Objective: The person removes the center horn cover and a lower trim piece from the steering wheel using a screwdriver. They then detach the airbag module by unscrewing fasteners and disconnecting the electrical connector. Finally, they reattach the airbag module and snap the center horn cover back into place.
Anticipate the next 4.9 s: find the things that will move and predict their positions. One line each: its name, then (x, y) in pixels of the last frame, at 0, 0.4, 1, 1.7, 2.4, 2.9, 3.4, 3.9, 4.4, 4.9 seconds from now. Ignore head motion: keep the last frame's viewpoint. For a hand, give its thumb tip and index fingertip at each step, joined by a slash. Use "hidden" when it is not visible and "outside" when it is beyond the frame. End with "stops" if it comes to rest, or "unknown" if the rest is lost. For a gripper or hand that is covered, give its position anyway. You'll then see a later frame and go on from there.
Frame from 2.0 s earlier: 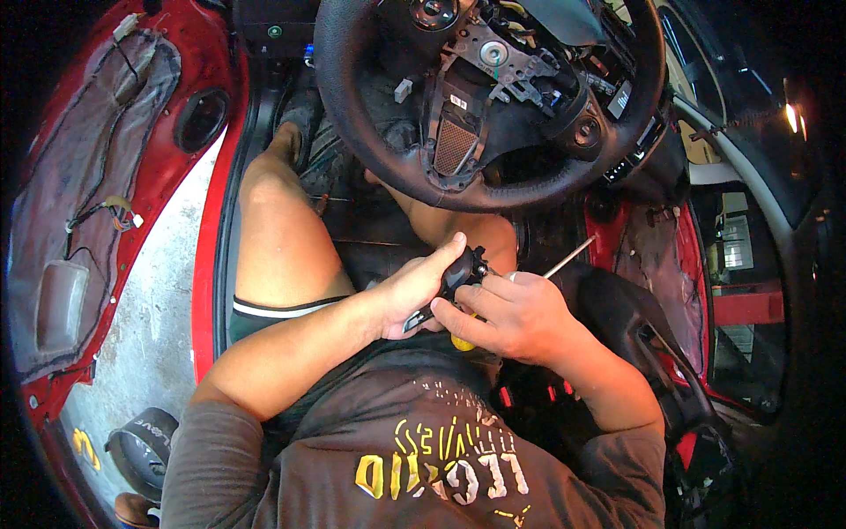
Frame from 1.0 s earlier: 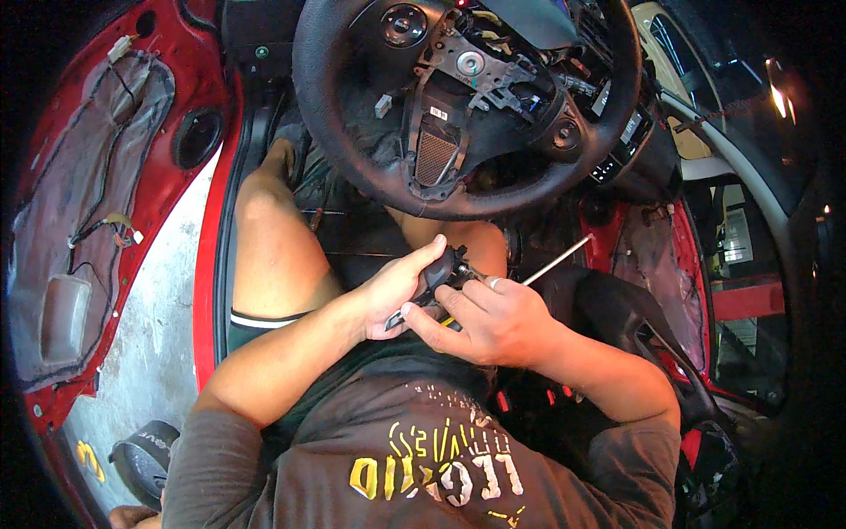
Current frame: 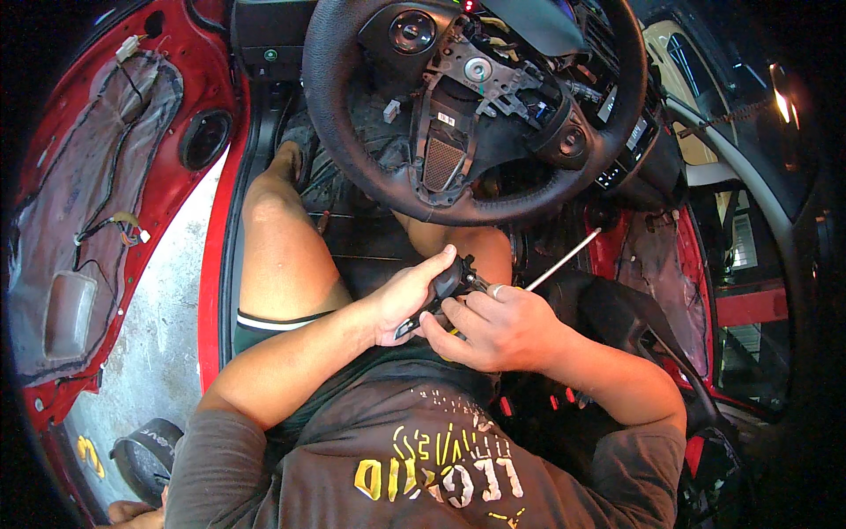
yellow and black screwdriver: (526, 288) (524, 299) (546, 313) (549, 329) (531, 331) (530, 326) (531, 329) (518, 323) (534, 324) (600, 323)
black switch module with metal tab: (452, 278) (447, 277) (429, 291) (493, 264) (486, 274) (466, 289) (475, 281) (463, 281) (465, 280) (471, 285)
U-shaped steering wheel trim piece: (415, 321) (425, 313) (488, 298) (507, 297) (487, 306) (487, 301) (492, 297) (483, 301) (485, 301) (491, 305)
left hand: (448, 247)/(474, 282) (444, 246)/(463, 290) (433, 248)/(463, 287) (454, 261)/(464, 275) (439, 299)/(444, 291) (440, 295)/(448, 268) (452, 305)/(469, 261) (442, 283)/(457, 257) (446, 282)/(462, 254) (446, 279)/(475, 265)
right hand: (456, 333)/(434, 321) (458, 327)/(440, 309) (527, 314)/(525, 284) (529, 319)/(522, 300) (508, 332)/(512, 304) (507, 331)/(509, 305) (507, 331)/(510, 306) (494, 331)/(504, 297) (509, 331)/(523, 294) (692, 361)/(664, 303)

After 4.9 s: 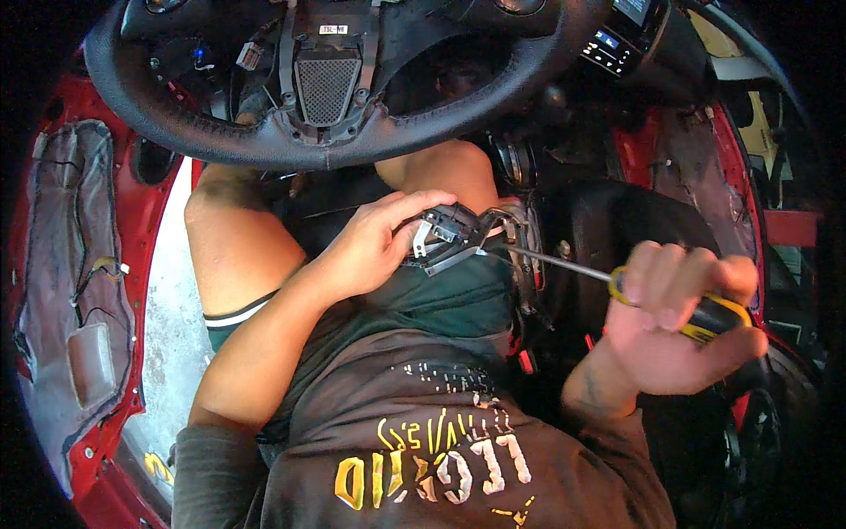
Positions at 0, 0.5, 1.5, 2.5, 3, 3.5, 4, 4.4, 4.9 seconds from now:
yellow and black screwdriver: (628, 284) (575, 284) (492, 293) (494, 271) (572, 271) (552, 270) (556, 277) (559, 282) (563, 289)
black switch module with metal tab: (449, 226) (450, 228) (450, 230) (449, 230) (482, 224) (478, 222) (482, 214) (492, 222) (467, 231)
U-shaped steering wheel trim piece: (481, 247) (477, 246) (473, 251) (489, 241) (522, 261) (511, 252) stops
left hand: (416, 224)/(449, 198) (417, 227)/(451, 201) (424, 226)/(455, 203) (423, 233)/(452, 201) (474, 223)/(486, 211) (473, 227)/(490, 213) (476, 220)/(492, 204) (486, 227)/(501, 210) (451, 231)/(472, 200)
right hand: (762, 364)/(733, 259) (679, 381)/(613, 232) (503, 357)/(524, 240) (493, 315)/(545, 226) (616, 277)/(613, 232) (581, 279)/(625, 234) (610, 250)/(661, 209) (584, 331)/(653, 301) (619, 323)/(657, 277)

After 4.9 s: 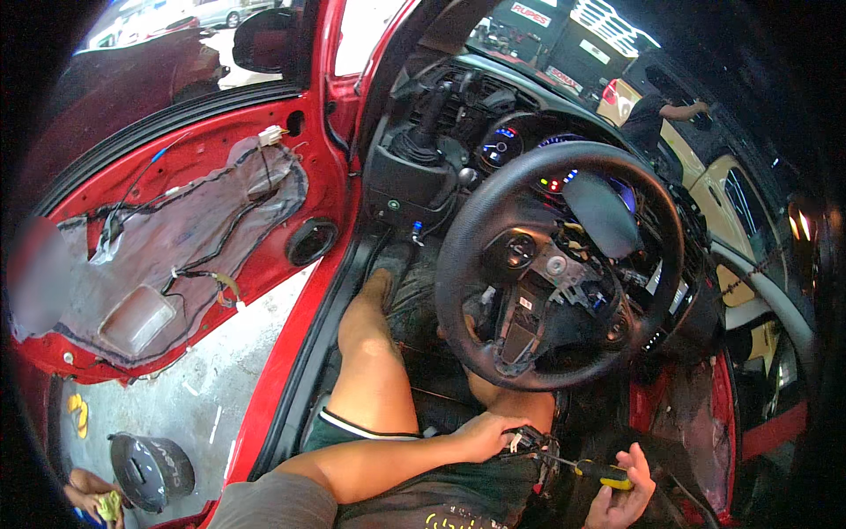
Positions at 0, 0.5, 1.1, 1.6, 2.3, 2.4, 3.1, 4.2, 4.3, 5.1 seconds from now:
yellow and black screwdriver: (588, 468) (595, 473) (603, 458) (610, 457) (564, 468) (563, 468) (554, 468) (562, 466) (564, 466) (558, 471)
left hand: (514, 437)/(533, 422) (513, 437)/(532, 425) (498, 434)/(514, 417) (500, 433)/(517, 418) (498, 435)/(520, 421) (498, 435)/(521, 421) (503, 429)/(526, 418) (502, 426)/(523, 416) (502, 427)/(522, 417) (496, 432)/(521, 421)
right hand: (611, 483)/(631, 463) (618, 483)/(637, 465) (616, 471)/(644, 449) (626, 465)/(678, 438) (533, 455)/(541, 450) stops

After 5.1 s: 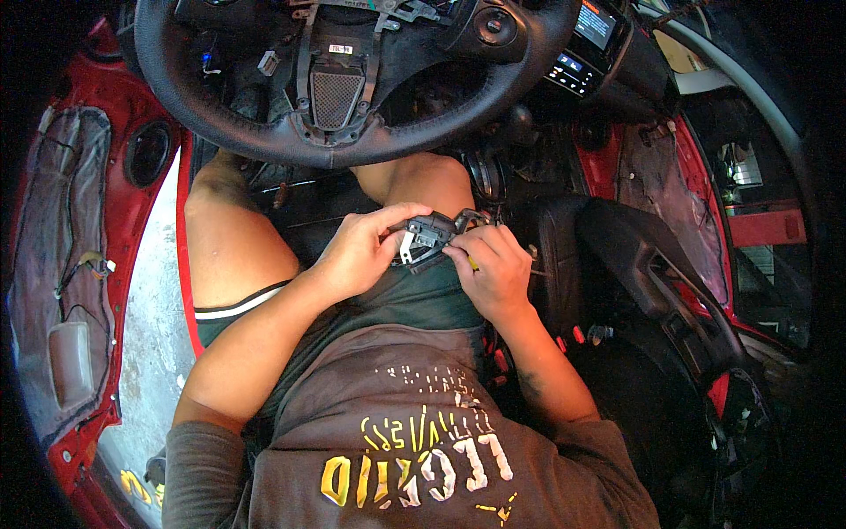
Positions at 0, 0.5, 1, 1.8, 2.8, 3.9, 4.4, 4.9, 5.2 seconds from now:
yellow and black screwdriver: (502, 267) (504, 266) (507, 265) (509, 266) (476, 250) (485, 257) (477, 263) (485, 259) (522, 158)
black switch module with metal tab: (428, 233) (427, 232) (424, 231) (426, 228) (376, 212) (373, 229) (377, 239) (391, 242) (391, 247)
U-shaped steering wheel trim piece: (460, 234) (462, 233) (460, 234) (459, 238) (413, 234) stops
left hand: (395, 236)/(423, 212) (397, 232)/(425, 208) (398, 229)/(424, 207) (401, 231)/(425, 207) (355, 240)/(353, 187) (351, 252)/(356, 195) (343, 263)/(359, 211) (340, 267)/(363, 213) (355, 267)/(374, 224)
right hand: (455, 250)/(460, 244) (458, 251)/(460, 243) (451, 250)/(455, 244) (453, 249)/(455, 240) (420, 232)/(424, 213) (423, 261)/(425, 245) (425, 251)/(421, 241) (433, 247)/(435, 237) (466, 147)/(468, 139)

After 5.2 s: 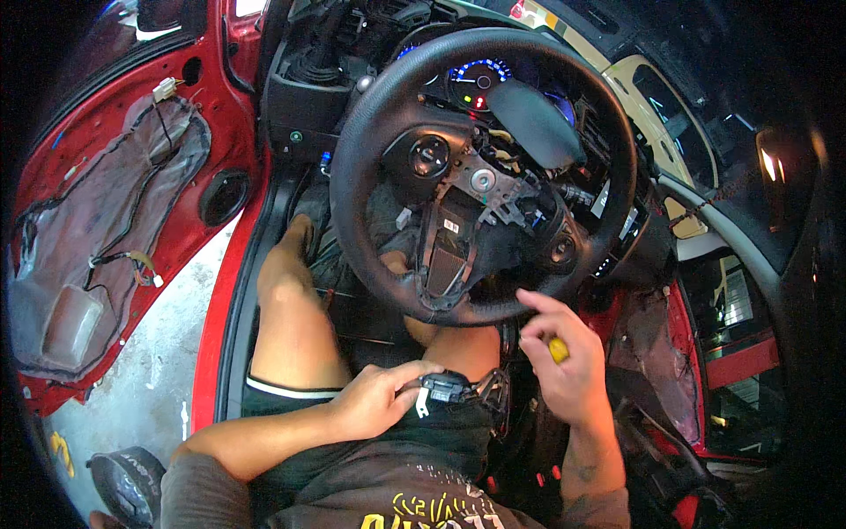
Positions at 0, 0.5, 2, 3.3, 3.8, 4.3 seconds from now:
yellow and black screwdriver: (559, 352) hidden (544, 261) (504, 422) (517, 415) hidden
black switch module with metal tab: (446, 386) (417, 372) (404, 360) (461, 386) (446, 375) (438, 381)
left hand: (413, 394)/(437, 367) (389, 380)/(409, 353) (382, 368)/(400, 339) (434, 385)/(449, 357) (417, 376)/(433, 346) (414, 381)/(424, 352)
right hand: (528, 338)/(531, 334) (483, 212)/(481, 205) (465, 235)/(463, 228) (469, 421)/(485, 412) (485, 403)/(496, 396) (522, 246)/(512, 236)

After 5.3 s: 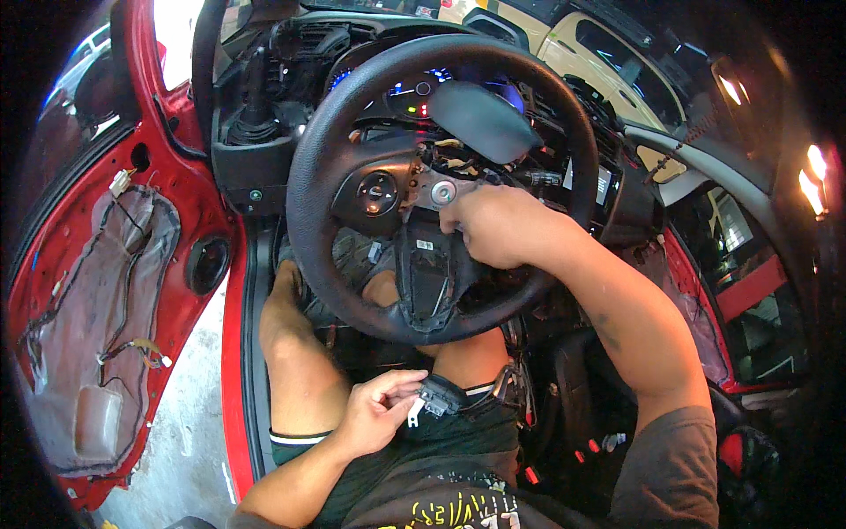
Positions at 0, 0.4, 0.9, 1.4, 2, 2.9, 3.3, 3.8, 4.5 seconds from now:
yellow and black screwdriver: hidden hidden hidden (648, 274) (596, 287) (609, 283) (567, 234) (567, 305) (518, 346)
black switch module with metal tab: (439, 395) (433, 395) (433, 394) (425, 392) (398, 390) (411, 390) (402, 385) (387, 382) (341, 414)
left hand: (414, 400)/(422, 373) (412, 398)/(418, 373) (407, 397)/(417, 371) (408, 396)/(411, 365) (393, 395)/(391, 364) (401, 395)/(406, 364) (392, 388)/(397, 356) (372, 371)/(378, 352) (326, 398)/(344, 376)
right hand: (478, 240)/(454, 231) (458, 249)/(449, 252) (468, 240)/(451, 238) (664, 164)/(648, 119) (610, 276)/(625, 271) (682, 292)/(702, 279) (614, 161)/(619, 149) (615, 309)/(625, 308) (510, 424)/(550, 413)

